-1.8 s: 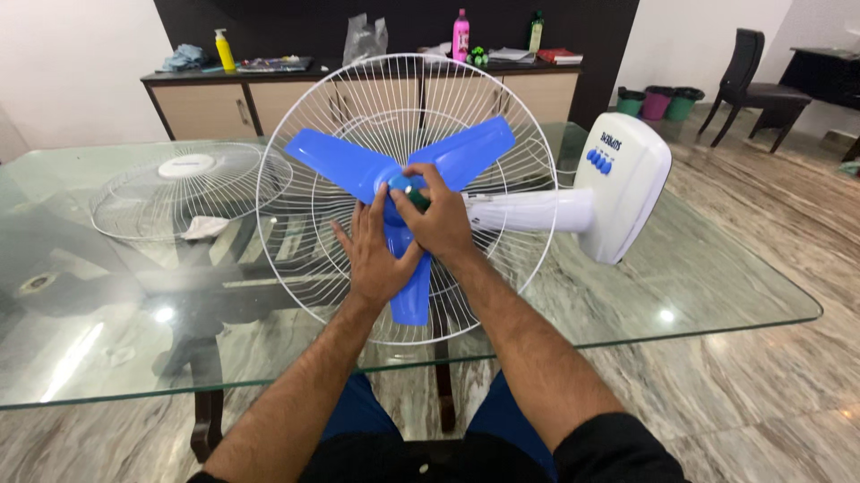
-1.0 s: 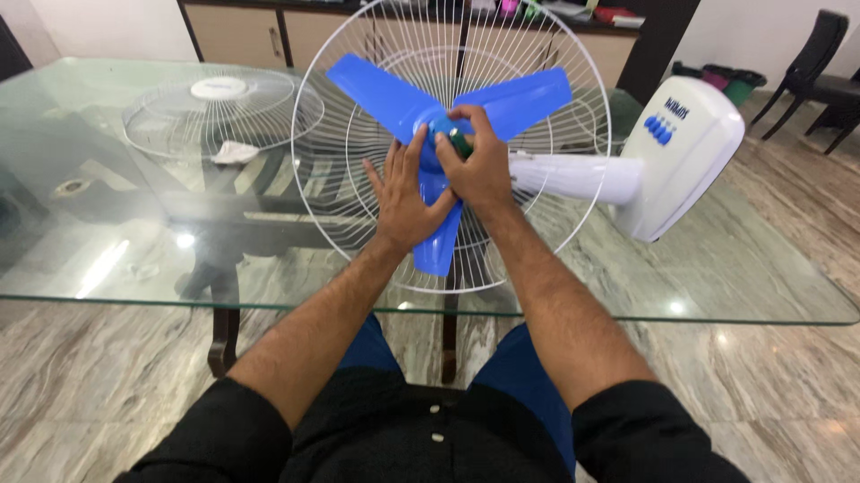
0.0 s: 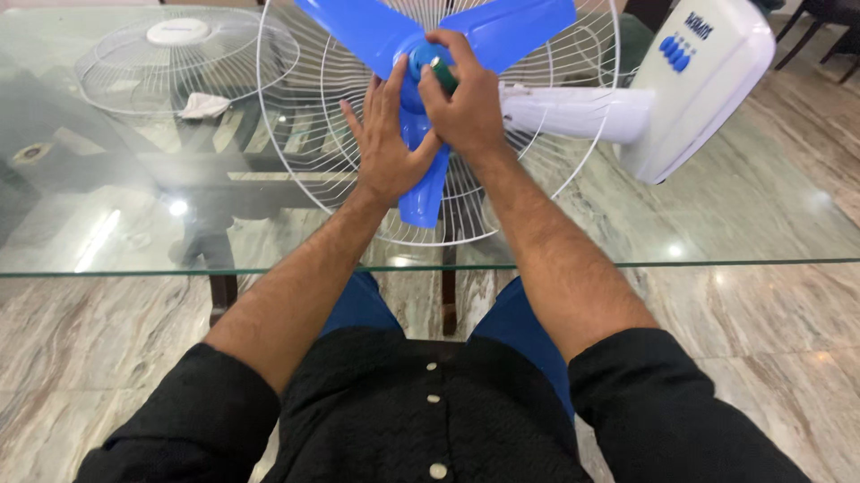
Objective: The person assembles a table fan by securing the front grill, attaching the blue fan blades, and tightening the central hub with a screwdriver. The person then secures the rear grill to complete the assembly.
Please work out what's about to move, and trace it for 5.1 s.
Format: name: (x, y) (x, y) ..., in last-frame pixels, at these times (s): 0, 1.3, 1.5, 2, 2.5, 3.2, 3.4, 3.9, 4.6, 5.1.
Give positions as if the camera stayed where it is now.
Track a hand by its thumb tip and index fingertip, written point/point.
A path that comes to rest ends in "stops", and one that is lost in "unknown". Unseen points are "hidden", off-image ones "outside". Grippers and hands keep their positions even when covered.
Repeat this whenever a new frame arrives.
green-handled screwdriver: (445, 76) (440, 84) (440, 87) (438, 89) stops
blue hub cap nut: (427, 59) (421, 63) (421, 65) (420, 64) (416, 70) (415, 69) (418, 70) (411, 72) stops
blue three-blade fan propeller: (425, 71) (420, 78) (419, 81) (418, 79) (415, 82) (414, 83) (417, 84) (410, 85) stops
left hand: (444, 132)/(397, 62) (439, 141)/(395, 68) (439, 143)/(396, 68) (435, 144)/(393, 68) stops
right hand: (420, 63)/(437, 38) (418, 77)/(434, 44) (416, 77)/(431, 46) (413, 80)/(433, 49) (416, 80)/(423, 47) (408, 80)/(433, 53) (412, 80)/(427, 48) (409, 82)/(424, 54) (416, 77)/(421, 50) (411, 83)/(425, 59)

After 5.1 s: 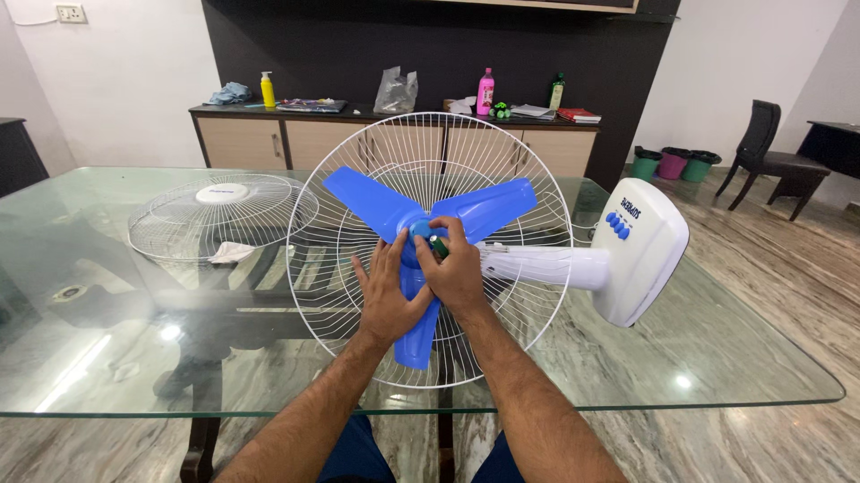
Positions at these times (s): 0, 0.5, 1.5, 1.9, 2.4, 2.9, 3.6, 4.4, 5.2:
green-handled screwdriver: (439, 248) (439, 248) (443, 250) (444, 251) (441, 250) (492, 261) (448, 273) (447, 277) (447, 283)
left hand: (437, 285)/(403, 231) (437, 286)/(402, 232) (438, 287)/(405, 232) (439, 287)/(405, 232) (439, 287)/(405, 233) (414, 262)/(388, 225) (433, 245)/(420, 218) (424, 229)/(420, 216) (443, 240)/(432, 222)
right hand: (421, 242)/(432, 224) (423, 240)/(425, 218) (426, 238)/(426, 219) (428, 239)/(428, 216) (425, 243)/(435, 225) (475, 242)/(466, 237) (443, 275)/(461, 235) (442, 282)/(464, 237) (444, 282)/(462, 240)

